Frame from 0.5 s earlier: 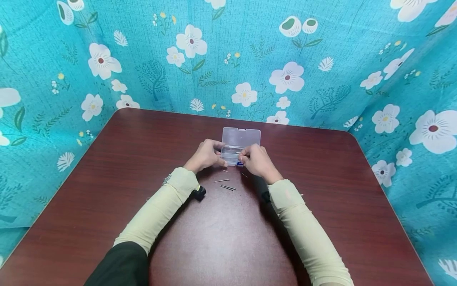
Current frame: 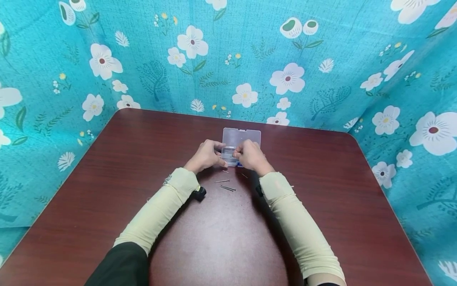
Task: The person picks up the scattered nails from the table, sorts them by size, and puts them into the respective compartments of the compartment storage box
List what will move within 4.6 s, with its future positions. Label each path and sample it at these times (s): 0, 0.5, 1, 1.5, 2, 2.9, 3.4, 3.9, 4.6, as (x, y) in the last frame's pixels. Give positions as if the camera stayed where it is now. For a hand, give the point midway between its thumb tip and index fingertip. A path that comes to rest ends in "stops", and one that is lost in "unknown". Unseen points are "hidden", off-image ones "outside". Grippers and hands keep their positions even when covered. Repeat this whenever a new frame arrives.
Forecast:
short silver nail: (244, 175) (244, 175) (244, 175) (244, 175) (243, 177) (243, 176) (240, 166) (237, 157) hidden
right hand: (239, 156) (237, 156) (240, 158) (243, 167) (246, 176) (253, 177) (247, 166) (242, 159) (239, 156)

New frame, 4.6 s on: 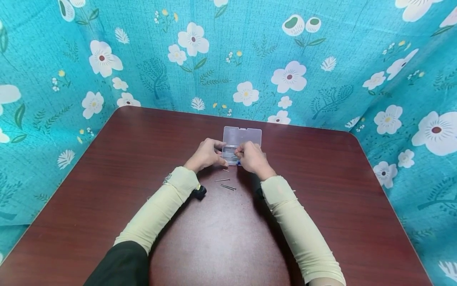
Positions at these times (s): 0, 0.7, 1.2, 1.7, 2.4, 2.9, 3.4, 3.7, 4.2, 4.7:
long silver nail: (229, 186) (229, 186) (229, 186) (229, 186) (229, 187) (230, 184) (230, 186) (231, 173) (234, 165) (235, 158)
right hand: (240, 155) (237, 154) (238, 160) (238, 175) (238, 188) (239, 191) (242, 190) (241, 178) (243, 167) (243, 159)

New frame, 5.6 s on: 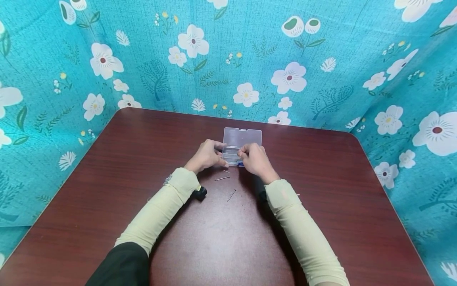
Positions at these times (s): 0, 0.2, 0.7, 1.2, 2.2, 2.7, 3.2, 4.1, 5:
long silver nail: (233, 153) (235, 153) (236, 153) (239, 152) (246, 153) (249, 154) hidden hidden hidden
right hand: (243, 154) (243, 153) (245, 152) (247, 151) (257, 153) (261, 155) (259, 156) (247, 176) (236, 195)

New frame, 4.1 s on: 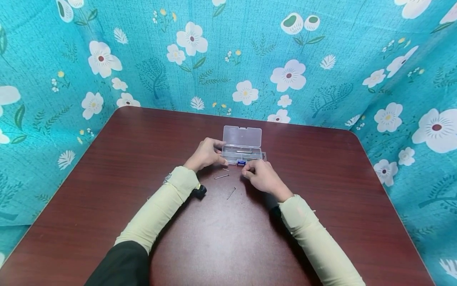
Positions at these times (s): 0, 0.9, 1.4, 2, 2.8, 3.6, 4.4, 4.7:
long silver nail: (231, 193) (231, 194) (228, 193) (233, 178) (241, 162) (249, 154) hidden hidden
right hand: (247, 174) (236, 194) (240, 192) (240, 177) (250, 163) (259, 155) (251, 157) (243, 164)

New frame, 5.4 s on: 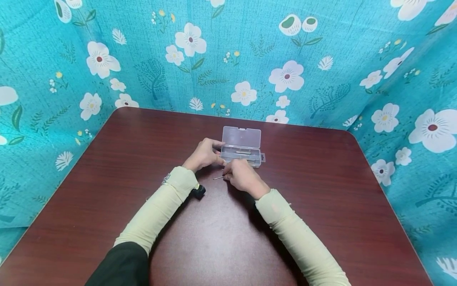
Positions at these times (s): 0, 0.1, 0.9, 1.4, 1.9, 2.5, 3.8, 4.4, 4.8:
long silver nail: (221, 177) (220, 178) (223, 172) (233, 154) (241, 152) (248, 154) hidden hidden hidden
right hand: (228, 177) (228, 178) (231, 173) (243, 159) (251, 154) (258, 154) (249, 158) (234, 168) (227, 174)

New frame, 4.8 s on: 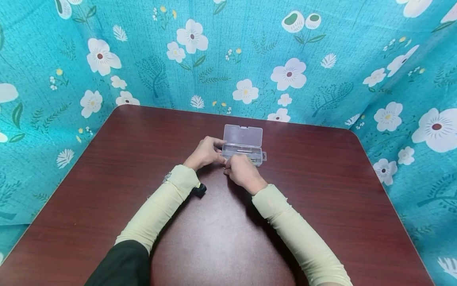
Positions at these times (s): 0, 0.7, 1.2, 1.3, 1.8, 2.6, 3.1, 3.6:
short silver nail: (226, 168) hidden hidden hidden hidden hidden (240, 158) (237, 151)
right hand: (229, 173) (232, 174) (245, 171) (248, 169) (249, 173) (250, 174) (250, 164) (242, 155)

